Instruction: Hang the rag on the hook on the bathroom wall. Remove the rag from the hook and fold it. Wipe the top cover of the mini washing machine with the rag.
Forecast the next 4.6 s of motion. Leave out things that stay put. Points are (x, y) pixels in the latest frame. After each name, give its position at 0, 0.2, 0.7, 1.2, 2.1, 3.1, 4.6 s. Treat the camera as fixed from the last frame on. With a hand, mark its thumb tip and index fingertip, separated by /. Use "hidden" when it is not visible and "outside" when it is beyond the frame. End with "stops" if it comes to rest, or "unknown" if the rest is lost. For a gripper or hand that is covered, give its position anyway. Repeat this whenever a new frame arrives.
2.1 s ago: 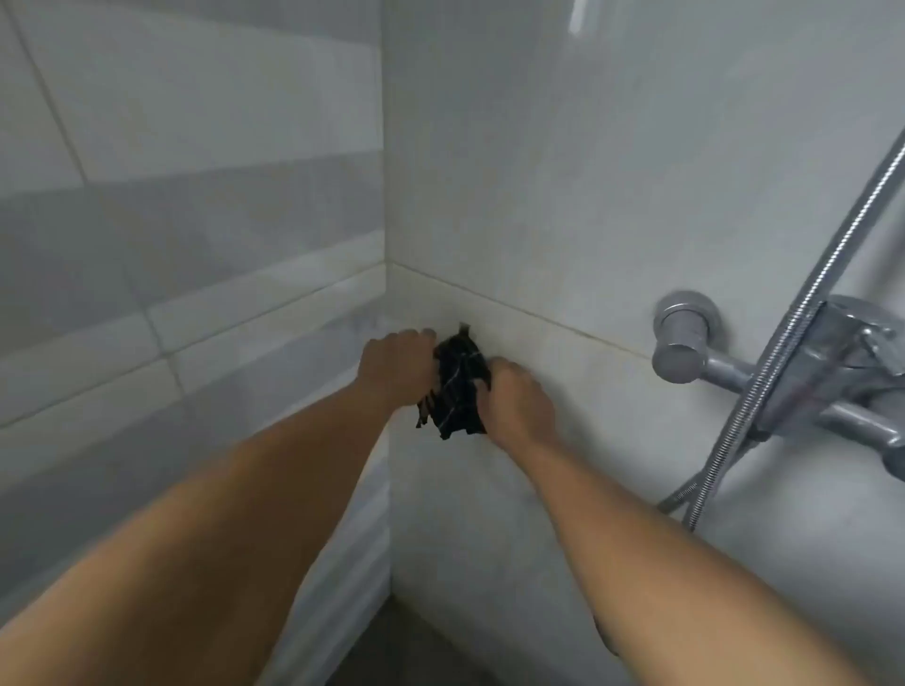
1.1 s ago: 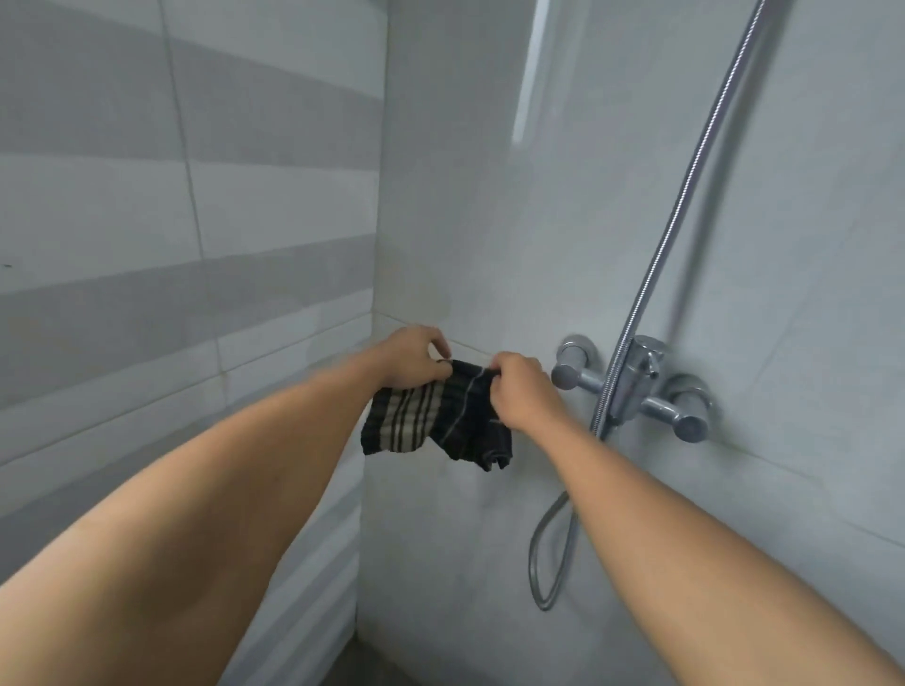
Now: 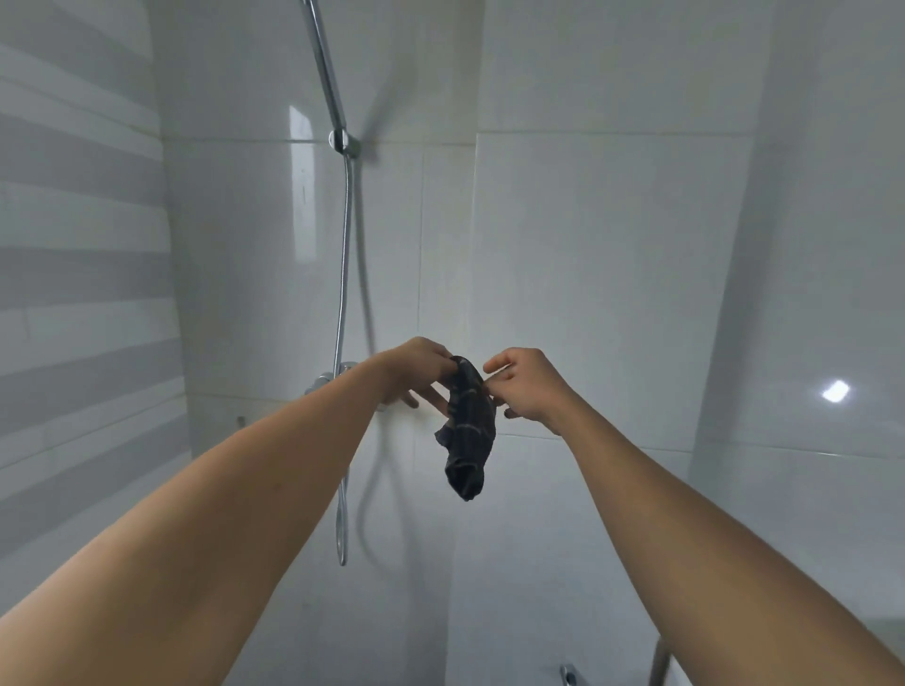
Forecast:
dark plaid rag: (468, 429) (493, 419) (516, 417) (538, 484) (517, 510) outside outside
left hand: (454, 374)/(463, 384) (486, 356)/(490, 368) (508, 374)/(510, 370) (532, 440)/(545, 433) (507, 505)/(526, 502) outside/(449, 669) outside
right hand: (489, 387)/(487, 374) (499, 395)/(505, 370) (531, 382)/(528, 382) (519, 474)/(517, 462) (533, 471)/(511, 489) outside outside

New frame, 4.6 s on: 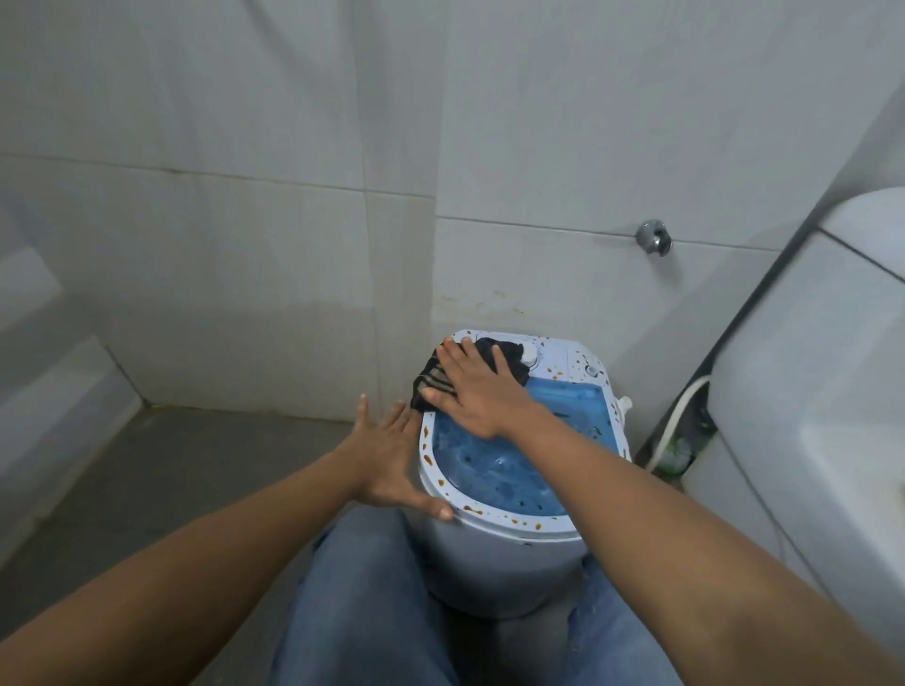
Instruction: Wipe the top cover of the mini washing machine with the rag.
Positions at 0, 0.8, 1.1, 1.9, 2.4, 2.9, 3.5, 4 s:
dark plaid rag: (467, 368) (481, 342) (487, 359) (545, 388) (556, 368) (532, 342) (534, 347) (583, 374)
left hand: (451, 508)/(437, 395) (458, 508)/(430, 399) (459, 509)/(432, 398) (457, 506)/(430, 398) (462, 507)/(434, 398) (469, 509)/(437, 385) (473, 525)/(435, 398) (464, 517)/(434, 393)
right hand: (428, 386)/(442, 343) (434, 348)/(483, 314) (437, 363)/(487, 333) (517, 389)/(544, 358) (547, 363)/(543, 335) (541, 318)/(530, 324) (528, 327)/(526, 327) (590, 367)/(595, 352)

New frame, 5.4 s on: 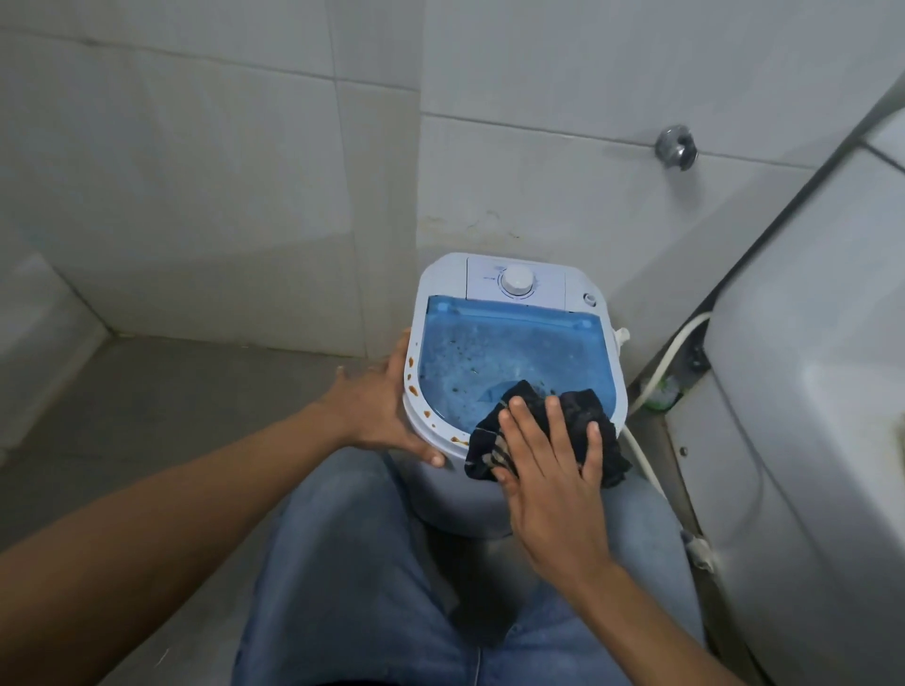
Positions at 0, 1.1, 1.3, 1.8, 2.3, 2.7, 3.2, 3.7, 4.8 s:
dark plaid rag: (544, 429) (462, 373) (455, 351) (490, 277) (479, 341) (565, 336) (507, 338) (556, 328) (529, 358)
left hand: (446, 460)/(418, 323) (391, 451)/(366, 316) (394, 448)/(364, 314) (416, 457)/(385, 314) (423, 477)/(399, 337) (428, 478)/(402, 336) stops
right hand: (503, 463)/(506, 413) (401, 394)/(409, 343) (393, 360)/(400, 322) (499, 233)/(490, 241) (444, 356)/(436, 325) (570, 329)/(568, 313) (456, 350)/(449, 320) (559, 317)/(560, 318) (523, 395)/(495, 387)

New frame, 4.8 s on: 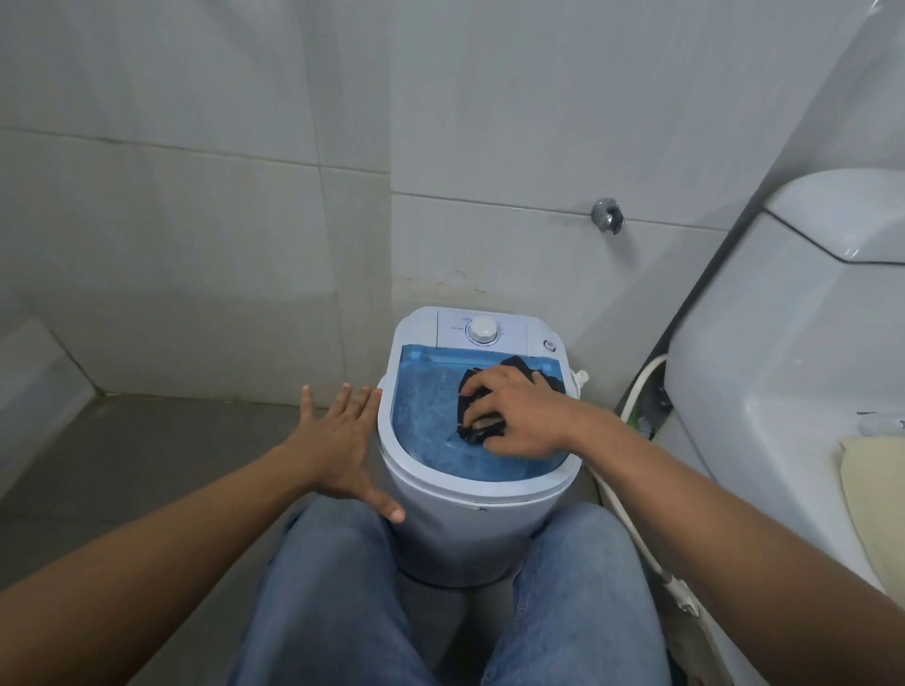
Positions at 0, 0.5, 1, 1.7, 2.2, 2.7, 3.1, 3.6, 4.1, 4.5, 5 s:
dark plaid rag: (492, 399) (472, 405) (474, 404) (470, 405) (472, 413) (512, 421) (471, 393) (509, 415) (476, 328) (421, 328) (461, 329)
left hand: (405, 514)/(381, 383) (404, 511)/(382, 381) (404, 507)/(385, 379) (405, 508)/(385, 381) (404, 508)/(381, 381) (400, 509)/(379, 380) (390, 514)/(381, 379) (411, 488)/(381, 379) stops
right hand: (487, 433)/(462, 427) (455, 429)/(464, 384) (482, 433)/(469, 388) (466, 432)/(459, 390) (484, 421)/(464, 401) (517, 429)/(492, 409) (479, 397)/(470, 356) (500, 430)/(493, 402) (487, 342)/(482, 311) (408, 332)/(410, 322) (470, 317)/(471, 317)

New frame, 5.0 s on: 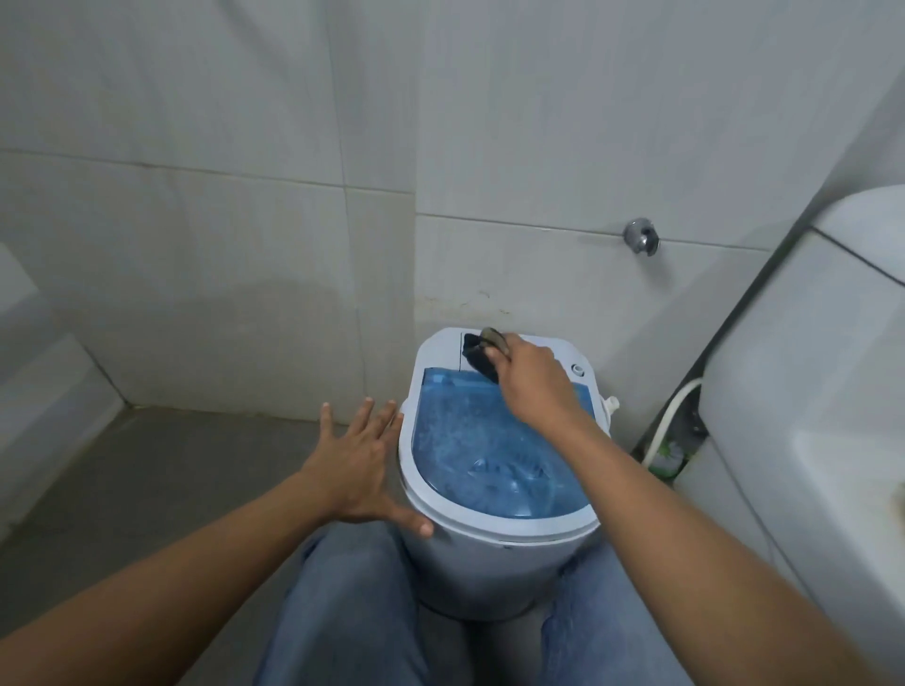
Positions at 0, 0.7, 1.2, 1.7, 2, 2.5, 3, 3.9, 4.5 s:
dark plaid rag: (485, 354) (470, 330) (547, 362) (556, 366) (568, 420) (532, 500) (478, 489) (444, 372) (494, 415)
left hand: (432, 529)/(405, 403) (434, 529)/(404, 402) (435, 529)/(405, 402) (432, 528)/(403, 403) (431, 530)/(403, 403) (425, 536)/(404, 402) (401, 541)/(395, 404) (400, 556)/(390, 409) (384, 534)/(398, 413)
right hand: (495, 342)/(496, 340) (475, 327)/(474, 325) (537, 372)/(541, 351) (521, 362)/(541, 342) (525, 405)/(569, 389) (517, 507)/(501, 437) (434, 510)/(456, 430) (406, 361)/(429, 321) (467, 404)/(492, 362)

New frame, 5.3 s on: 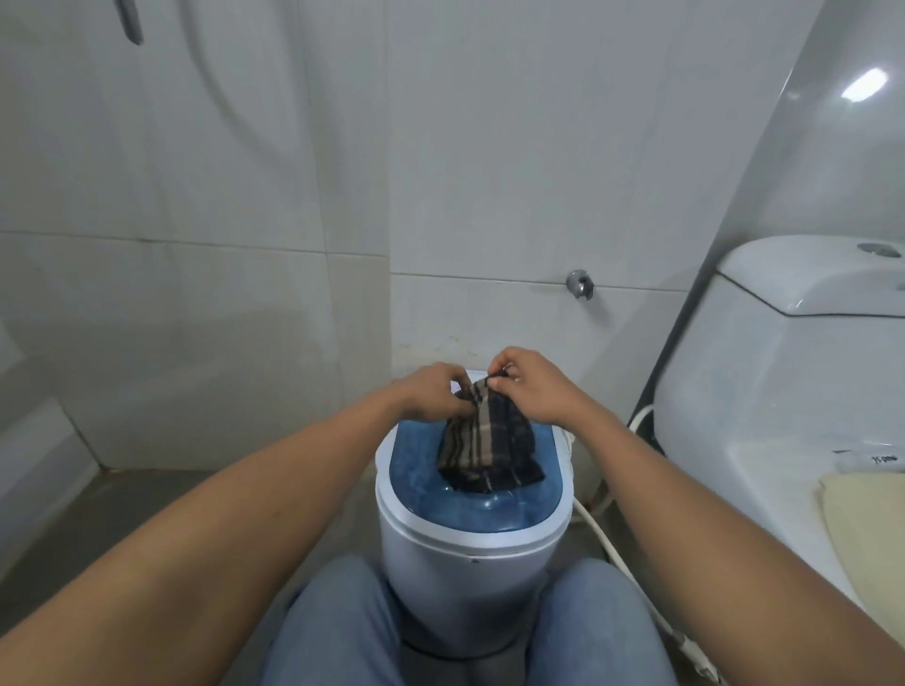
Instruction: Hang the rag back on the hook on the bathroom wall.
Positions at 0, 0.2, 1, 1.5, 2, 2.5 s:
dark plaid rag: (486, 438) (499, 381) outside outside outside outside
left hand: (472, 407)/(469, 396) (488, 348)/(474, 345) outside unknown
right hand: (491, 380)/(489, 376) (493, 298)/(490, 295) outside outside outside outside

